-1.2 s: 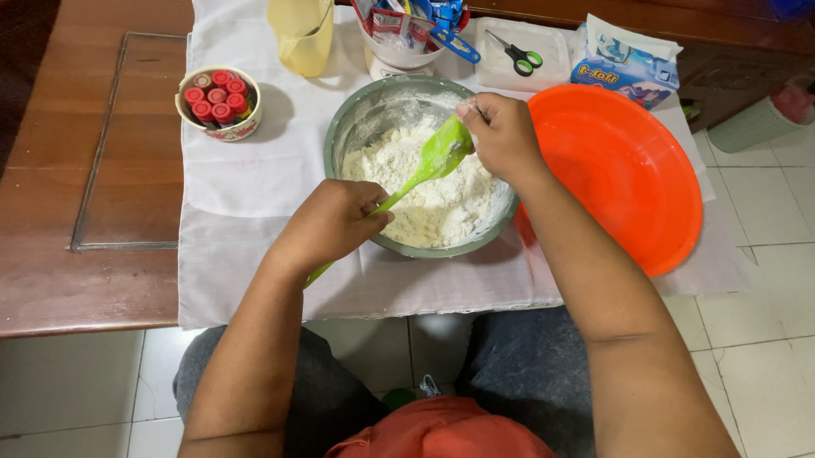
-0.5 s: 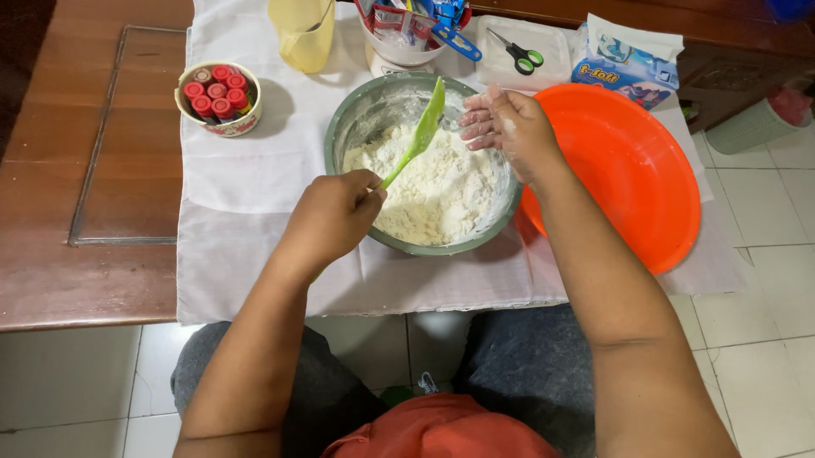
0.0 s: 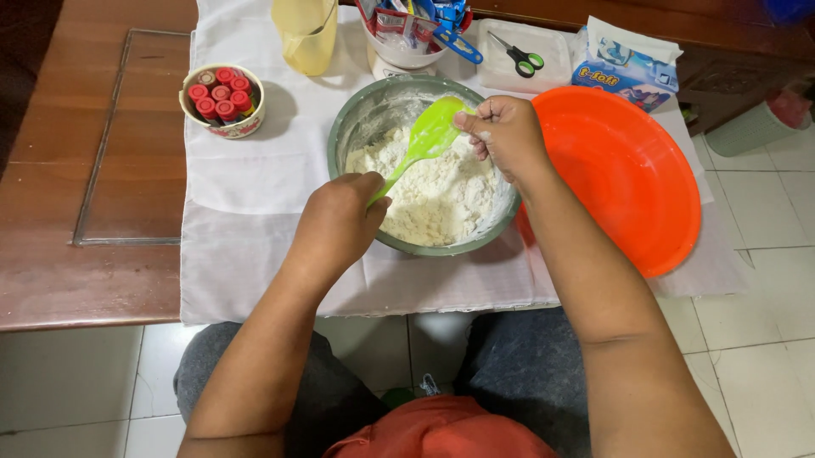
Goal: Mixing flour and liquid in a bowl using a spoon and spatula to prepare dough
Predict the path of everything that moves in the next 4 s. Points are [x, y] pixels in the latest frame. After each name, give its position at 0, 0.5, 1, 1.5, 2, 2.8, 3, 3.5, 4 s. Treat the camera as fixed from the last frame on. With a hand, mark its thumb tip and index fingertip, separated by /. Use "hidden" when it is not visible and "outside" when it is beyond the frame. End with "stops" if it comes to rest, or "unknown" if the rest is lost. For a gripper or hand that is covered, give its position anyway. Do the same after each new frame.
right hand: [459, 112]/[478, 124] [433, 153]/[463, 104] [432, 142]/[457, 102] [466, 128]/[473, 120] [440, 134]/[487, 96] [436, 124]/[457, 122] [473, 116]/[465, 109] [465, 106]/[467, 103] [431, 134]/[458, 102]

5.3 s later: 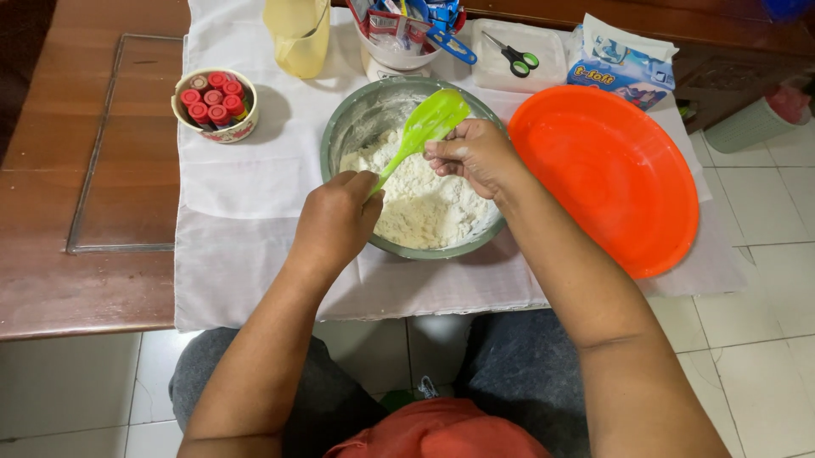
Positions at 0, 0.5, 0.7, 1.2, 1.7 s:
lime green spatula: [395, 162] [377, 157] [380, 157] [407, 170] [389, 173]
left hand: [376, 196]/[376, 183] [360, 189]/[360, 183] [361, 191]/[362, 183] [374, 205]/[377, 193] [367, 199]/[373, 206]
right hand: [425, 145]/[441, 144] [454, 150]/[457, 147] [455, 155]/[469, 163] [451, 138]/[462, 138] [454, 156]/[472, 171]

